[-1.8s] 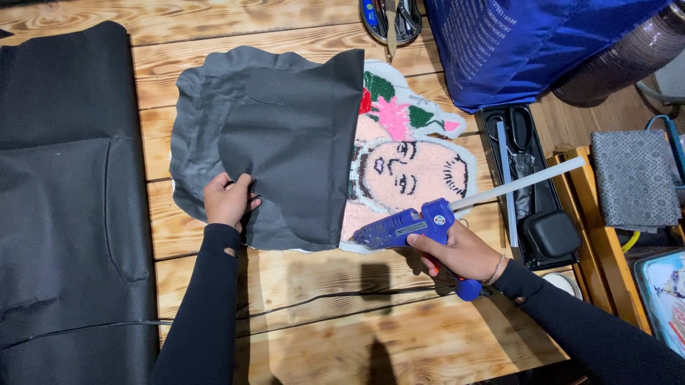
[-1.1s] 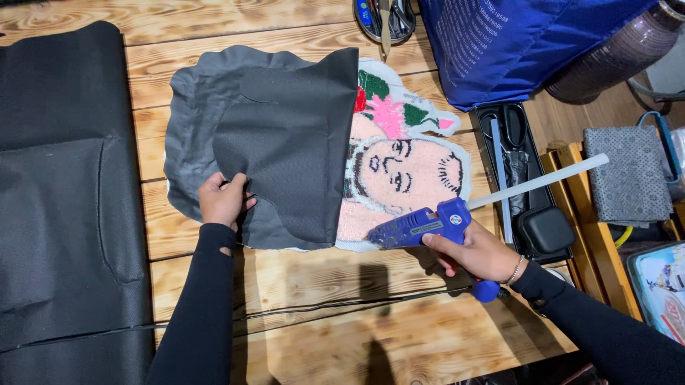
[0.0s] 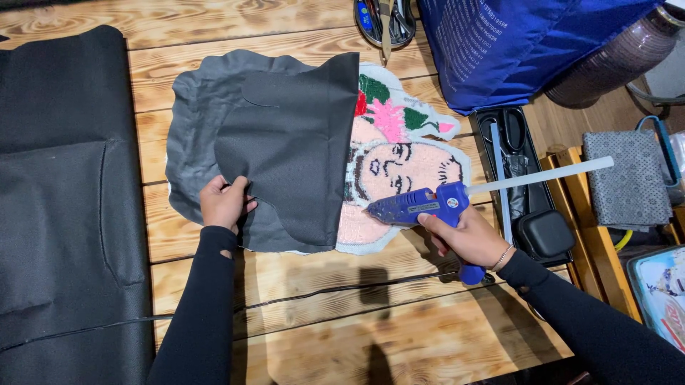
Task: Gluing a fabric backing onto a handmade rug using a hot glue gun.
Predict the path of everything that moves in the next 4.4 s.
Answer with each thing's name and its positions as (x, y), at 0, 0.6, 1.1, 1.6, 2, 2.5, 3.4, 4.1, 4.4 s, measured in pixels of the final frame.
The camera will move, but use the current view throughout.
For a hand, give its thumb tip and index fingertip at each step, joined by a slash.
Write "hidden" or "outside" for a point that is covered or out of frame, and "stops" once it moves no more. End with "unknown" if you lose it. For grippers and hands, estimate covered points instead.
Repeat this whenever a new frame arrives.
blue hot glue gun: (424, 206) (427, 200) (465, 178) (404, 196) (398, 204) (415, 181) (437, 159) (363, 158) (411, 194)
black power strip with red sockets: hidden hidden hidden hidden hidden hidden outside outside (2, 298)
left hand: (245, 179)/(244, 182) (300, 199)/(286, 190) (282, 309)/(264, 312) outside (34, 280)/(13, 306) (77, 285)/(73, 272) (75, 215)/(63, 205) (10, 279)/(9, 284) (230, 276)/(227, 246)
right hand: (422, 219)/(430, 221) (425, 215)/(420, 215) (464, 190)/(458, 196) (404, 216)/(398, 221) (388, 223)/(373, 230) (416, 196)/(395, 199) (450, 183)/(436, 191) (356, 181)/(345, 177) (405, 212)/(392, 214)

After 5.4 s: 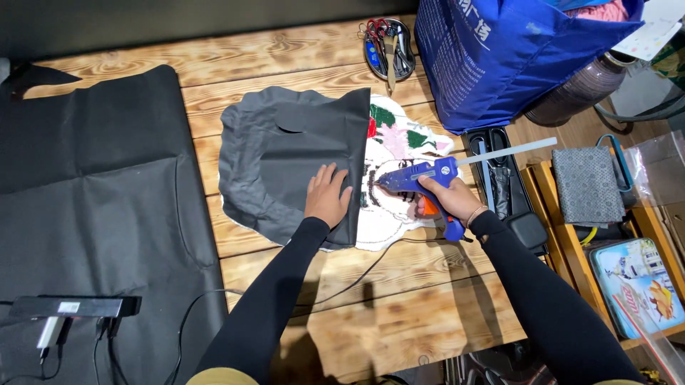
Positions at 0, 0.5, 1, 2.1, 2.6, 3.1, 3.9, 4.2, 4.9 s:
blue hot glue gun: (422, 176) (419, 165) (422, 151) (424, 120) (420, 109) (422, 109) (423, 128) (435, 154) (536, 204)
dark grey cut fabric backing: (294, 166) (294, 166) (294, 166) (294, 166) (294, 166) (294, 166) (294, 166) (294, 172) (316, 168)
left hand: (349, 188)/(344, 171) (347, 186)/(343, 164) (347, 185)/(343, 163) (346, 182)/(342, 161) (345, 181)/(341, 159) (345, 181)/(341, 160) (331, 169)/(317, 149) (292, 161)/(263, 148) (414, 141)/(419, 145)
right hand: (422, 180)/(421, 194) (417, 169)/(420, 183) (420, 155)/(422, 170) (420, 123)/(423, 137) (414, 113)/(417, 128) (417, 115)/(419, 132) (420, 133)/(423, 149) (439, 155)/(431, 159) (519, 227)/(507, 217)

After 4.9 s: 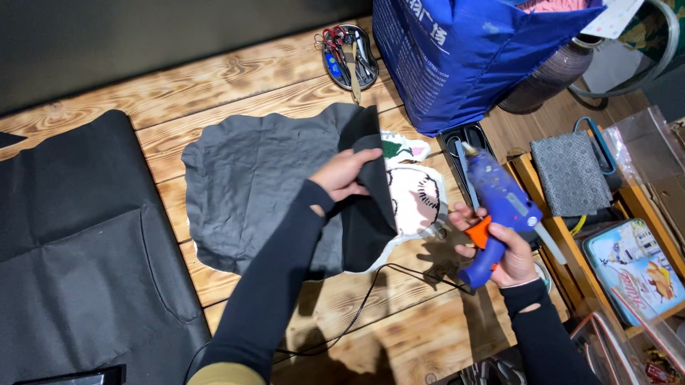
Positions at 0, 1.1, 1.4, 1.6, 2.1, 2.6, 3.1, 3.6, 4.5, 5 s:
blue hot glue gun: (505, 200) (488, 215) (477, 211) (477, 209) (467, 188) (472, 182) (462, 185) (446, 183) (449, 207) (473, 237)
dark grey cut fabric backing: (284, 192) (307, 192) stops
left hand: (377, 151)/(384, 154) (352, 217)/(342, 188) (399, 232)/(387, 199) (374, 198)/(363, 170) (389, 171)/(378, 143) (382, 134)/(365, 110) (375, 136)/(367, 114) (369, 136)/(354, 111) (354, 155)/(341, 129) (393, 179)/(372, 144)
right hand: (492, 226)/(480, 216) (477, 243)/(464, 231) (468, 236)/(456, 228) (467, 235)/(455, 226) (459, 215)/(447, 208) (465, 207)/(452, 201) (454, 210)/(443, 202) (437, 207)/(426, 198) (429, 228)/(422, 217) (452, 257)/(446, 244)

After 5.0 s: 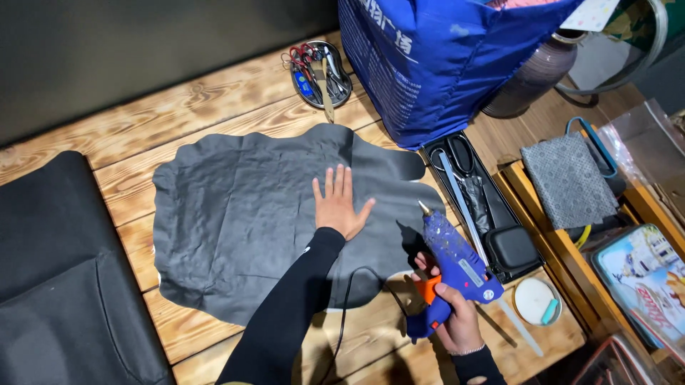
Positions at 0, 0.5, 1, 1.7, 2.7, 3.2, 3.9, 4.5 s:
blue hot glue gun: (459, 262) (467, 268) (463, 262) (439, 253) (438, 260) (439, 261) (512, 287) (518, 282)
left hand: (371, 203)/(346, 167) (367, 228)/(338, 195) (362, 204)/(343, 174) (354, 254)/(334, 214) (355, 284)/(335, 251) (346, 273)/(325, 241) (429, 280)/(415, 230) (421, 278)/(428, 254)
right hand: (439, 287)/(431, 272) (447, 291)/(438, 276) (444, 285)/(436, 273) (423, 276)/(415, 264) (426, 281)/(418, 273) (427, 284)/(418, 271) (494, 310)/(485, 297) (498, 304)/(489, 290)

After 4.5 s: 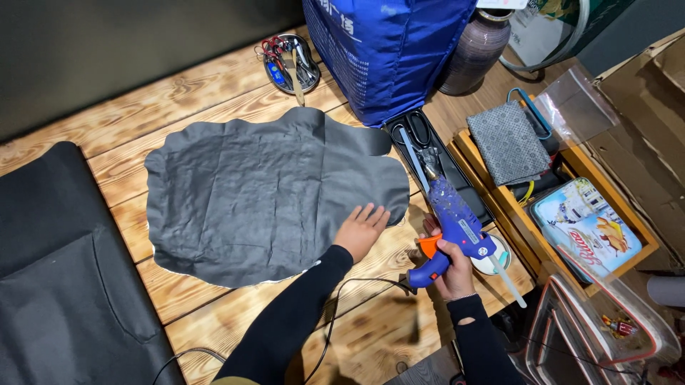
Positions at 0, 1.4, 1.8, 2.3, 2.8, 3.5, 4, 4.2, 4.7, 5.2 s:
blue hot glue gun: (459, 221) (406, 237) (383, 226) (395, 205) (368, 222) (359, 235) (354, 237) stops
dark grey cut fabric backing: (268, 198) (244, 205) (246, 190) (238, 196) (242, 192) stops
left hand: (382, 232)/(388, 211) (254, 228)/(251, 237) (253, 231)/(255, 237) (257, 222)/(255, 233) (253, 227)/(254, 235) (280, 243)/(280, 243) stops
right hand: (443, 242)/(436, 232) (400, 257)/(390, 249) (382, 249)/(373, 245) (395, 226)/(383, 219) (379, 238)/(369, 241) (365, 239)/(365, 258) (359, 240)/(362, 254) (358, 240)/(363, 253) (354, 240)/(359, 251) (354, 251)/(353, 258)

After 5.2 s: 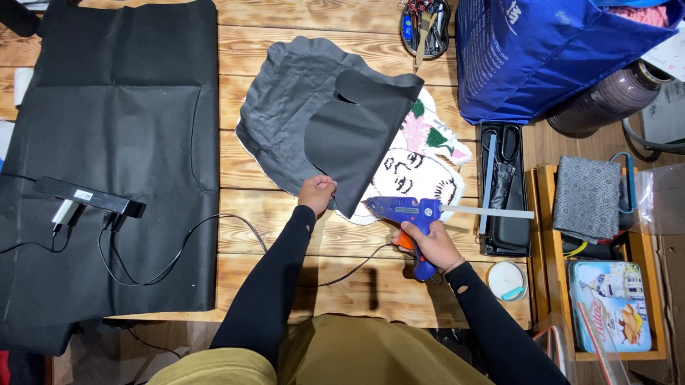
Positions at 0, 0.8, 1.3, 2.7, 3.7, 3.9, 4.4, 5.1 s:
blue hot glue gun: (406, 210) (404, 218) (409, 213) (419, 213) (429, 213) (429, 210) (413, 202) (414, 202)
right hand: (404, 223)/(399, 229) (402, 230)/(406, 239) (406, 226)/(411, 236) (417, 226)/(422, 232) (425, 226)/(429, 224) (426, 223)/(430, 222) (410, 215)/(411, 220) (413, 214)/(417, 223)

